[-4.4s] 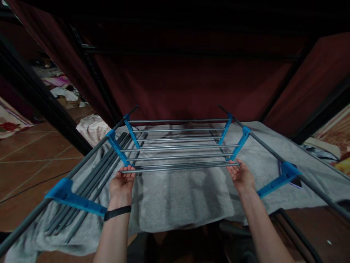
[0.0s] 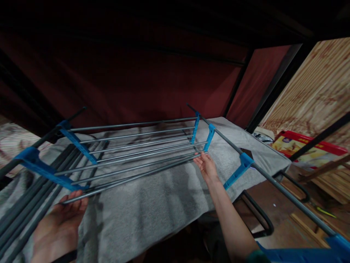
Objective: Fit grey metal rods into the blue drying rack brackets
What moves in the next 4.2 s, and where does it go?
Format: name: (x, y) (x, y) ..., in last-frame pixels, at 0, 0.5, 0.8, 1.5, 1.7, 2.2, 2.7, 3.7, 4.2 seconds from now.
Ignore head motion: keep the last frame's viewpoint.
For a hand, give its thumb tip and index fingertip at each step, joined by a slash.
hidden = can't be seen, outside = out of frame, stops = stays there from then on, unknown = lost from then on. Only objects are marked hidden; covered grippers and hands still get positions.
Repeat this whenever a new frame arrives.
grey metal rod: (148, 173) (152, 173) (153, 173) (152, 173) (155, 174) (150, 174) (152, 172) (130, 170) (112, 170)
right hand: (202, 153)/(203, 155) (205, 155)/(204, 156) (209, 159)/(207, 159) (210, 161)/(209, 160) (210, 161)/(209, 161) (210, 162)/(209, 161) (211, 167)/(213, 161) (196, 172)/(194, 168) (177, 185)/(177, 184)

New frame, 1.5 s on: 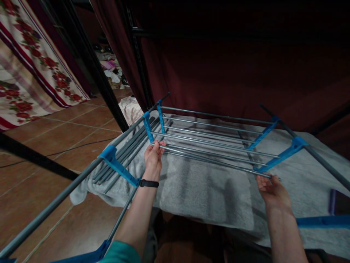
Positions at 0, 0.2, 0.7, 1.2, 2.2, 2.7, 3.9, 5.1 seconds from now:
grey metal rod: (205, 159) (208, 160) (204, 159) (205, 158) (189, 148) (180, 142) (214, 156) (214, 165)
left hand: (159, 141)/(159, 143) (159, 141)/(159, 143) (155, 142)/(157, 141) (163, 141)/(161, 137) (174, 138)/(173, 132) (178, 139)/(176, 133) (179, 159)/(190, 154) (163, 159)/(163, 157)
right hand: (273, 178)/(272, 177) (273, 178)/(272, 177) (272, 180)/(272, 177) (270, 185)/(277, 181) (246, 181)/(245, 175) (223, 181)/(221, 180) (236, 170)/(234, 163) (259, 173)/(260, 173)

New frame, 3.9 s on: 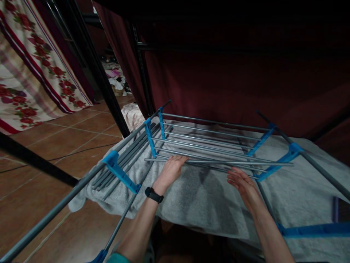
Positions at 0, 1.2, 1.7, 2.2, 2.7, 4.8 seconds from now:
grey metal rod: (213, 162) (214, 171) (209, 169) (205, 169) (204, 169) (211, 152)
left hand: (179, 165)/(190, 160) (163, 165)/(163, 162) (158, 160)/(158, 155) (155, 157)/(153, 156) (156, 157)/(157, 152) unknown
right hand: (235, 177)/(233, 169) (259, 180)/(260, 180) (258, 174)/(260, 176) (261, 178)/(264, 180) (263, 187)/(269, 185) (276, 152)/(275, 150)

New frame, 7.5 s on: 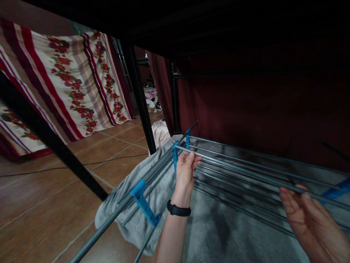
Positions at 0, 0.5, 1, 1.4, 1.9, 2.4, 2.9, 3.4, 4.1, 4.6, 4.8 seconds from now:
left hand: (195, 152)/(193, 154) (195, 152)/(194, 155) (178, 157)/(171, 154) (181, 153)/(178, 151) stops
right hand: (300, 194)/(300, 190) (253, 188)/(247, 173) (229, 170)/(218, 157) (231, 171)/(218, 158) (227, 174)/(218, 163) (227, 174)/(218, 162) (226, 174)/(218, 162) (226, 173)/(218, 162) (225, 173)/(220, 163) (225, 172)/(220, 169) (226, 169)/(220, 163)

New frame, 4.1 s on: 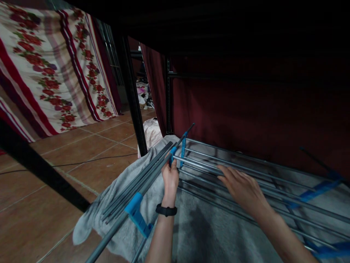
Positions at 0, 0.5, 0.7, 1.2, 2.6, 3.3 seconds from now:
right hand: (222, 179)/(217, 169) (221, 178)/(216, 174) (223, 176)/(217, 169) (215, 149)/(211, 142) (211, 148)/(211, 151) (211, 147)/(211, 151)

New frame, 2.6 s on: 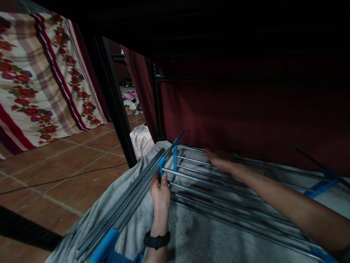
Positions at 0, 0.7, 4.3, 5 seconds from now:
drying rack with blue brackets: (220, 196) (218, 196) (225, 196) (230, 193)
left hand: (165, 172)/(162, 166) (165, 172)/(161, 166) (166, 172)/(161, 166) (164, 181)/(151, 172)
right hand: (205, 155)/(206, 157) (204, 153)/(205, 157) (205, 154)/(204, 154) outside/(242, 242)

